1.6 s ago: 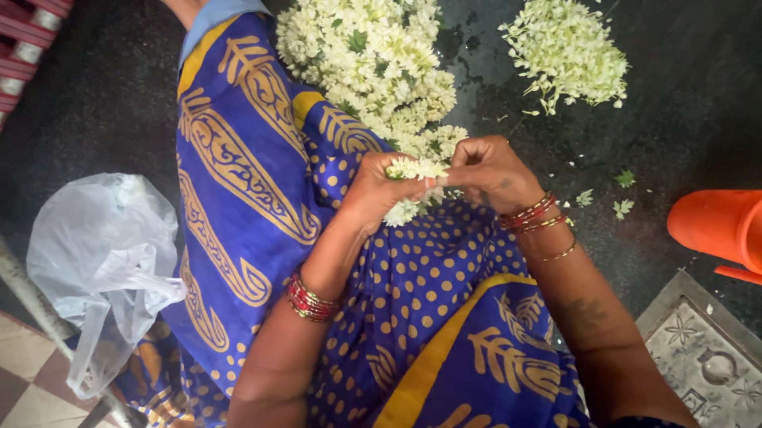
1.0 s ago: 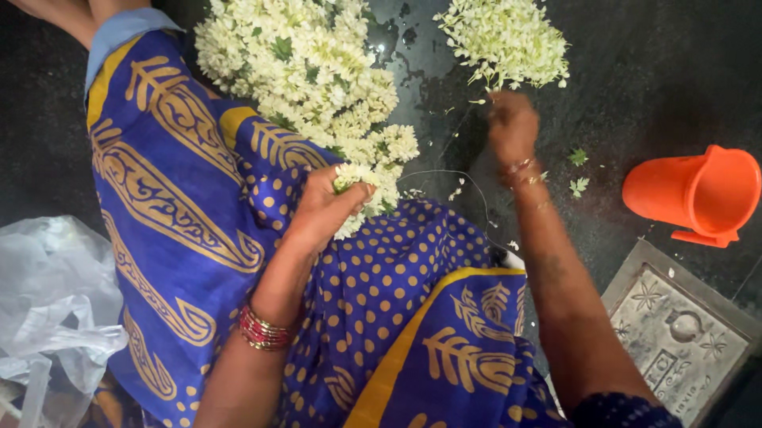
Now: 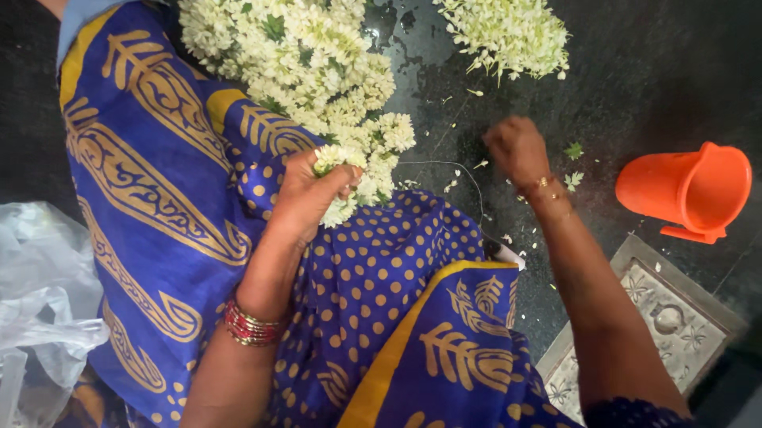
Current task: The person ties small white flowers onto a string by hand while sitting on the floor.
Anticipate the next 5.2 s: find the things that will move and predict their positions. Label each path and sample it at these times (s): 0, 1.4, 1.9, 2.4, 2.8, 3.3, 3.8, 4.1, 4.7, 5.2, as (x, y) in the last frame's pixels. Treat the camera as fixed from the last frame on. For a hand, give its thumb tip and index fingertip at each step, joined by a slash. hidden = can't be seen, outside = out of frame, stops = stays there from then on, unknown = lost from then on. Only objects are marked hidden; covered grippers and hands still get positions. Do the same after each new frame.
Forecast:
white flower garland: (342, 159) (330, 150) (324, 155) (331, 159) (333, 157) (341, 159) (333, 158) (336, 170) (347, 169) (337, 166)
small pinch of white flowers: (491, 140) (372, 162) (345, 159) hidden hidden hidden hidden hidden hidden hidden
left hand: (353, 171)/(356, 169) (342, 153)/(342, 150) (344, 157)/(345, 158) (348, 164)/(348, 161) (349, 161)/(348, 159) (350, 166)/(349, 153) (350, 165)/(352, 162) (349, 182)/(355, 168) (367, 181)/(362, 165) (360, 171)/(355, 164)
right hand: (491, 142)/(489, 139) (379, 161)/(380, 157) (356, 165)/(349, 153) (376, 181)/(351, 160) (384, 152)/(383, 154) (367, 155)/(365, 156) (407, 186)/(409, 206) (425, 193)/(378, 142) (433, 140)/(388, 152) (397, 168)/(369, 162)

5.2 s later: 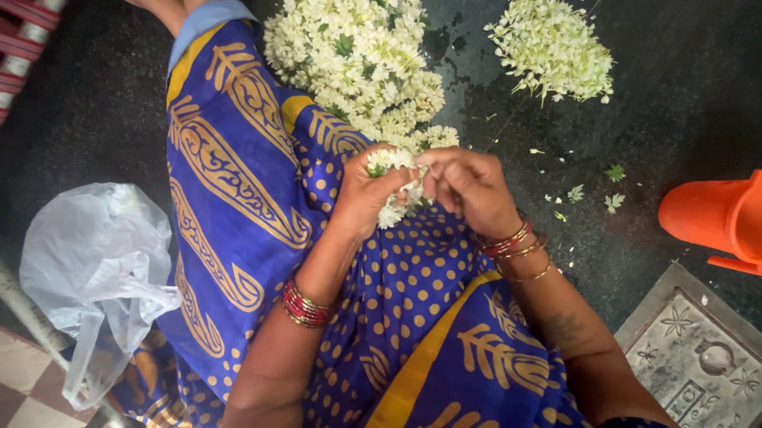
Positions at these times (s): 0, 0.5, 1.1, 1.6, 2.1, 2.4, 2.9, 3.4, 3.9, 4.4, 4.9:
white flower garland: (394, 163) (398, 158) (424, 174) (398, 150) (397, 154) (394, 154) (397, 154) (398, 159) (401, 157) (393, 156) (394, 158)
small pinch of white flowers: hidden hidden hidden hidden (524, 128) (522, 128) (571, 139) (548, 155) (434, 153) (411, 157) hidden
left hand: (413, 171)/(409, 164) (411, 173)/(414, 168) (435, 186)/(424, 168) (419, 160)/(418, 153) (416, 162)/(416, 159) (411, 163)/(411, 159) (414, 161)/(417, 159) (416, 171)/(416, 165) (417, 166)/(419, 161) (405, 159)/(406, 159) (405, 164)/(407, 162)
right hand: (450, 166)/(423, 161) (439, 185)/(429, 188) (548, 213)/(562, 204) (550, 102)/(544, 78) (551, 132)/(550, 132) (528, 128)/(530, 132) (572, 148)/(574, 140) (555, 157)/(556, 157) (446, 161)/(450, 153) (430, 178)/(416, 156) (542, 113)/(534, 90)

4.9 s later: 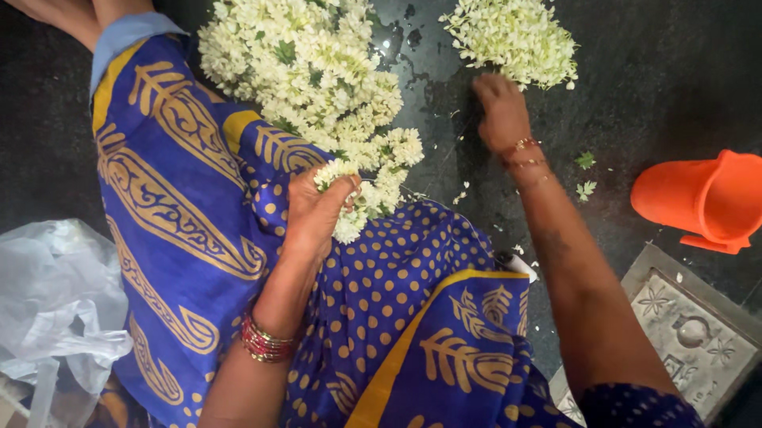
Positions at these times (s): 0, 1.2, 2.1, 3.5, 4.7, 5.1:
small pinch of white flowers: hidden (497, 153) (503, 146) (376, 191) (365, 195) hidden
right hand: (496, 103)/(486, 80) (511, 153)/(508, 148) (508, 145)/(508, 137) (380, 192)/(377, 184) (373, 203)/(367, 187) (395, 167)/(397, 170)

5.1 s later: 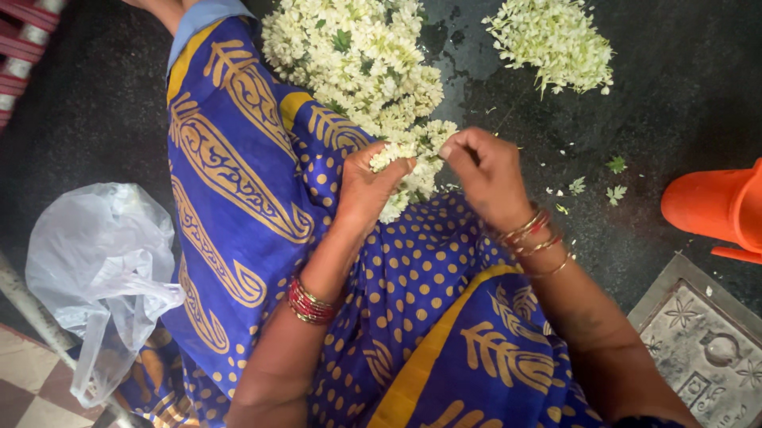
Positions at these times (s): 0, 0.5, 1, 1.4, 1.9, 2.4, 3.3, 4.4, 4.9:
white flower garland: (396, 155) (403, 164) (396, 152) (408, 169) (413, 169) (406, 156) (412, 170) (408, 165) (406, 166)
left hand: (412, 161)/(409, 156) (414, 173)/(422, 166) (406, 161)/(412, 155) (423, 176)/(427, 164) (427, 178)/(429, 171) (413, 164)/(421, 157) (431, 176)/(423, 179) stops
right hand: (448, 149)/(449, 153) (430, 154)/(430, 153) (451, 177)/(454, 190) (438, 177)/(439, 143) (506, 133)/(454, 154) (473, 175)/(453, 185) (532, 173)/(535, 172) (561, 121)/(561, 117) (566, 126)/(568, 121)

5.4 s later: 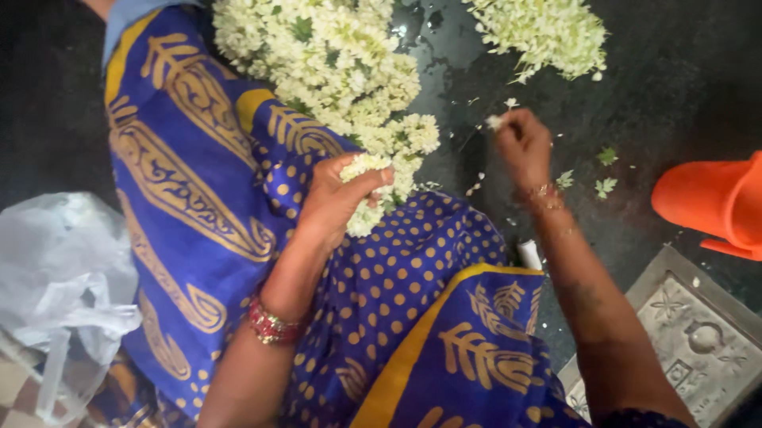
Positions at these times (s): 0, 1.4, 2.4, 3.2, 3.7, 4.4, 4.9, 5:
white flower garland: (368, 168) (357, 158) stops
small pinch of white flowers: hidden (502, 156) (502, 156) (502, 156) (502, 156) (501, 165) (343, 208) (337, 210)
left hand: (389, 174)/(387, 172) (371, 163)/(371, 162) (369, 165)/(373, 163) (368, 164)/(372, 162) (369, 163)/(372, 161) (377, 164)/(378, 161) stops
right hand: (498, 125)/(500, 123) (569, 134)/(570, 123) (521, 112)/(513, 107) (551, 153)/(551, 154) (530, 152)/(535, 153) (533, 147)/(543, 148) (397, 172)/(398, 169) (392, 167)/(392, 166)

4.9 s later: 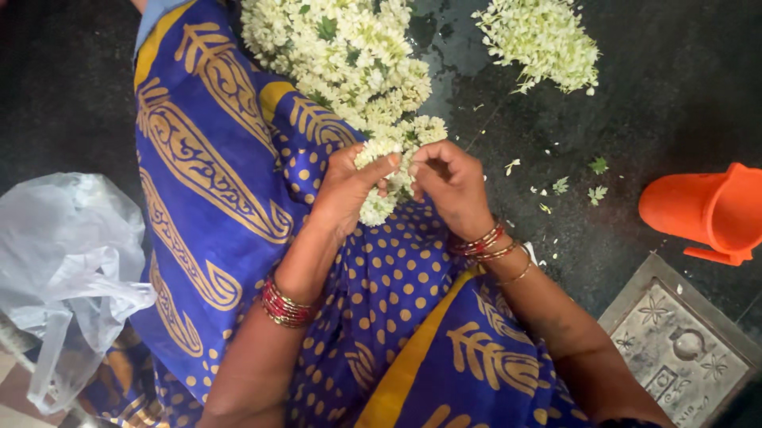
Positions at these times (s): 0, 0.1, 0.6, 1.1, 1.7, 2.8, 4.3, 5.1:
small pinch of white flowers: (407, 166) (400, 169) (389, 171) hidden hidden hidden hidden hidden
left hand: (397, 159)/(394, 158) (398, 162)/(397, 161) (389, 155)/(385, 156) (390, 158)/(392, 157) (389, 150)/(390, 144) (399, 164)/(407, 148) (400, 166)/(394, 154) (393, 165)/(392, 163)
right hand: (414, 169)/(414, 166) (410, 164)/(409, 163) (404, 177)/(398, 158) (419, 183)/(405, 150) (416, 178)/(413, 175) (458, 183)/(418, 129) (436, 174)/(425, 162) (511, 163)/(524, 174)

